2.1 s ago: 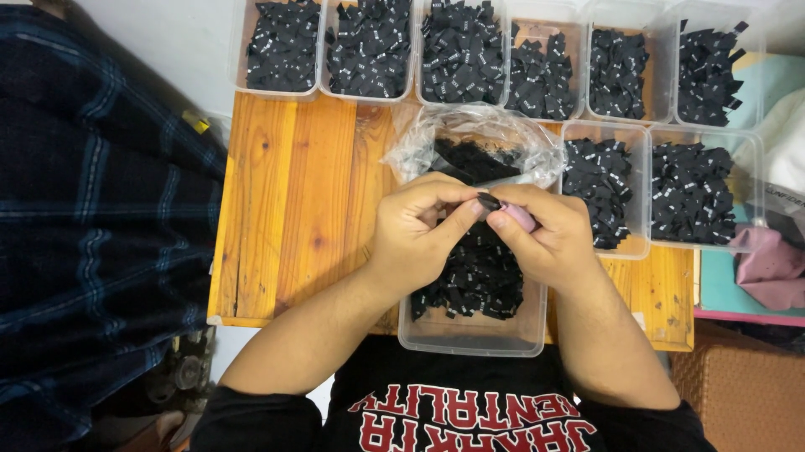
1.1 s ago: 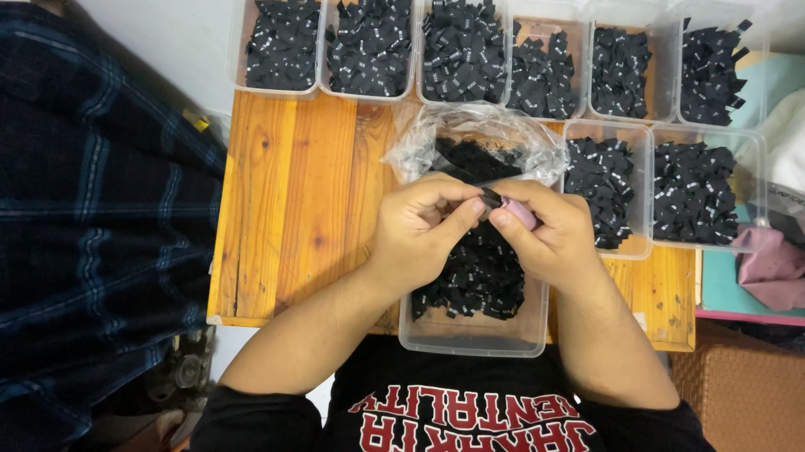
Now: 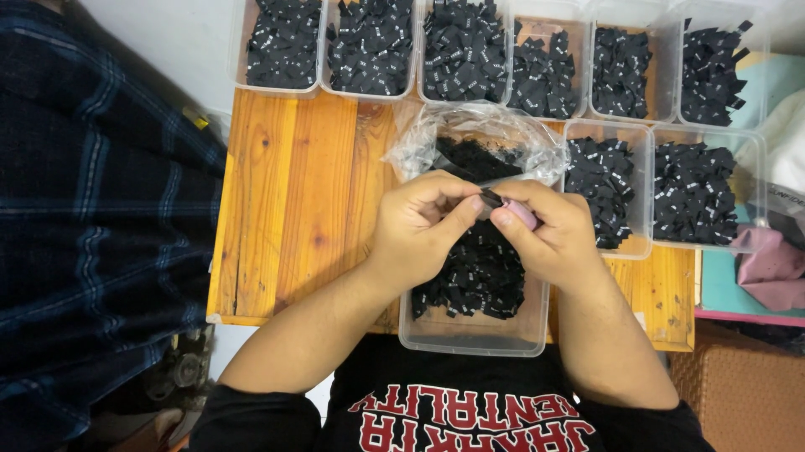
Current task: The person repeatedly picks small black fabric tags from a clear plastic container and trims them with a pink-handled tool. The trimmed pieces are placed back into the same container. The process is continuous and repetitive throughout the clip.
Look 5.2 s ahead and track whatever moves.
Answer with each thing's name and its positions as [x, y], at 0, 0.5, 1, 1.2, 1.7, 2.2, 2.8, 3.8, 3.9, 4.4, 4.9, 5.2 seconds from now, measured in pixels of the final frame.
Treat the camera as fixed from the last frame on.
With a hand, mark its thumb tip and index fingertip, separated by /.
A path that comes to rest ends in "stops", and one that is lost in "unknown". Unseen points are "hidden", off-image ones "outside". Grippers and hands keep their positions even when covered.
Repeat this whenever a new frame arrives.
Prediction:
right hand: [491, 203]/[485, 191] [490, 202]/[481, 190] [487, 203]/[477, 193] [493, 202]/[482, 194] [507, 197]/[497, 187] [490, 207]/[484, 194] [490, 204]/[483, 195] [490, 204]/[484, 193] [488, 203]/[482, 194] [491, 202]/[486, 193] [487, 208]/[481, 194] [487, 207]/[483, 192]

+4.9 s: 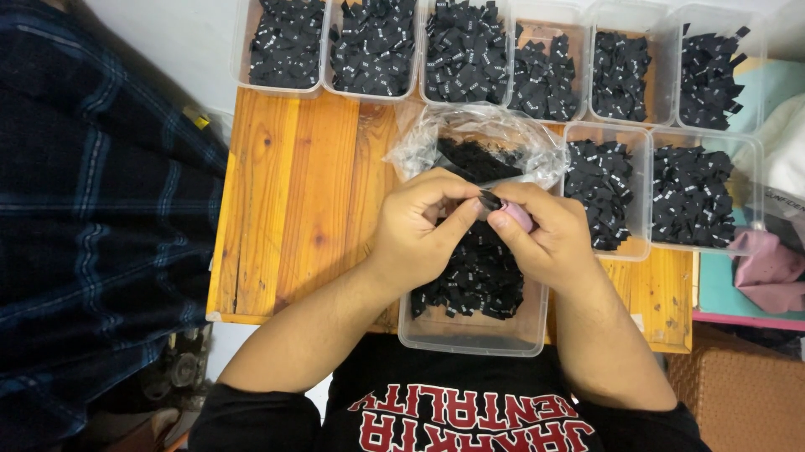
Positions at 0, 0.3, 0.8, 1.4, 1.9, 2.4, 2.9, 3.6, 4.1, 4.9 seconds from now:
pink-handled thread snips: [514, 212] [515, 211] [515, 212] [522, 210] [524, 202] [529, 199] [524, 205] [556, 195] [561, 201] [555, 212]
small black fabric tag: [487, 197] [486, 196] [486, 197] [490, 195] [483, 189] [473, 182] hidden hidden hidden hidden
left hand: [480, 197]/[483, 192] [480, 197]/[484, 190] [483, 197]/[484, 194] [484, 197]/[487, 192] [477, 187]/[487, 177] [459, 190]/[478, 167] [461, 97]/[463, 82] [491, 177]/[499, 168] [470, 206]/[484, 201] [499, 203]/[485, 198]
right hand: [489, 208]/[483, 194] [488, 207]/[484, 192] [488, 206]/[485, 193] [496, 202]/[490, 190] [509, 197]/[501, 182] [519, 198]/[529, 176] [504, 203]/[518, 159] [547, 197]/[556, 153] [553, 203]/[561, 164] [518, 199]/[534, 195]

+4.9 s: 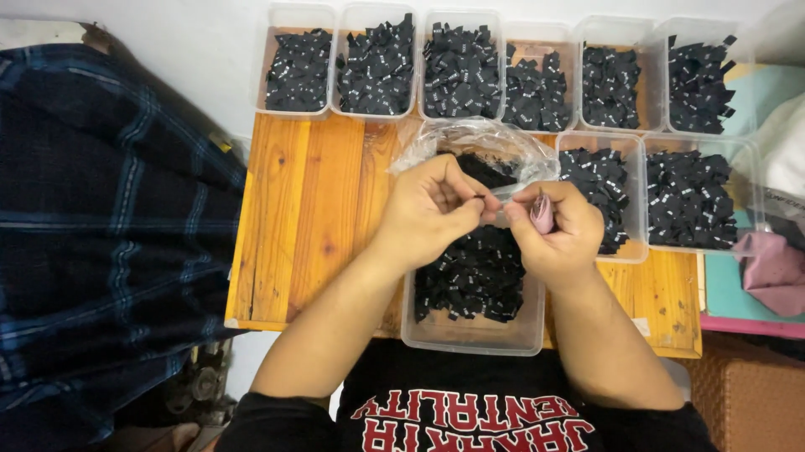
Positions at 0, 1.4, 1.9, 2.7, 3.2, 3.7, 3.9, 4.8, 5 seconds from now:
pink-handled thread snips: [542, 212] [540, 216] [537, 214] [505, 217] stops
small black fabric tag: [499, 206] [492, 212] [492, 209] [474, 205] stops
left hand: [485, 204]/[472, 199] [489, 214]/[486, 199] [488, 208]/[485, 206] [468, 199]/[474, 197] stops
right hand: [506, 201]/[521, 197] [502, 208]/[502, 208] [502, 207]/[502, 206] [489, 217]/[481, 203] [490, 220]/[484, 211] [490, 221]/[484, 214] [489, 219]/[483, 213] [489, 214]/[484, 215] [490, 212]/[487, 217]

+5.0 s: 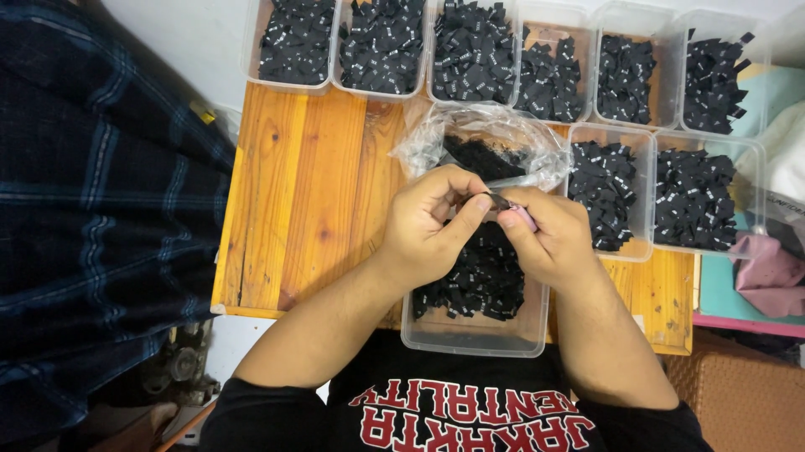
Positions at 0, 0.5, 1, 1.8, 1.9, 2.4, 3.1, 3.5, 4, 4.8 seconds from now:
pink-handled thread snips: [522, 213] [521, 213] [521, 213] [523, 215] [523, 215] [527, 212] [524, 214] [522, 214] [525, 214] [541, 205]
left hand: [487, 193]/[489, 191] [487, 193]/[489, 191] [489, 195]/[491, 191] [488, 196]/[490, 191] [488, 196]/[489, 194] [487, 194]/[489, 192] [489, 196]/[489, 196] [489, 195]/[489, 193] [491, 194]/[491, 191] [497, 204]/[503, 165]
right hand: [504, 204]/[498, 208] [505, 207]/[497, 205] [502, 208]/[495, 207] [505, 207]/[497, 207] [505, 210]/[498, 208] [509, 203]/[500, 203] [506, 205]/[498, 207] [501, 207]/[496, 206] [505, 204]/[495, 206] [511, 200]/[514, 193]

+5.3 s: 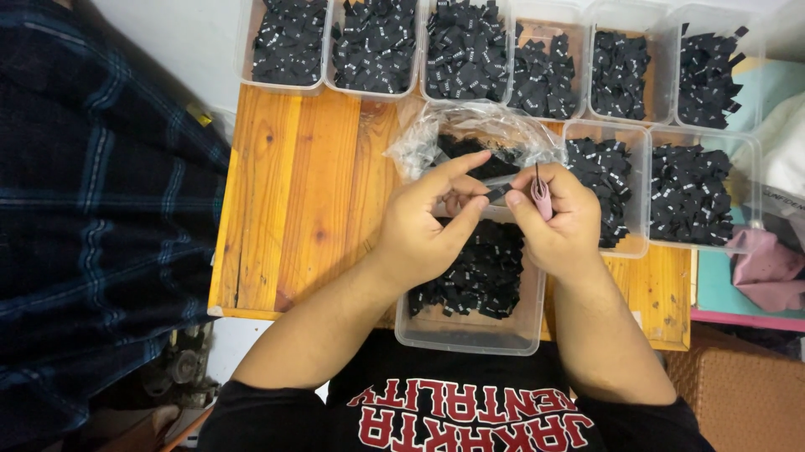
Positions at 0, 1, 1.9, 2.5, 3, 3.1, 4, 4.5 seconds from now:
pink-handled thread snips: [541, 196] [537, 198] [542, 200] [518, 211] [538, 197] [536, 200] stops
small black fabric tag: [497, 193] [498, 197] [511, 182] [494, 197] stops
left hand: [484, 199]/[490, 157] [488, 205]/[495, 173] [480, 205]/[506, 176] [486, 195]/[492, 181] [484, 198]/[487, 188] [489, 200]/[490, 188] stops
right hand: [511, 192]/[515, 187] [512, 192]/[510, 179] [512, 195]/[515, 187] [494, 212]/[498, 212] [512, 196]/[508, 190] [505, 197]/[503, 193] [504, 197]/[501, 194] [499, 203]/[503, 200]

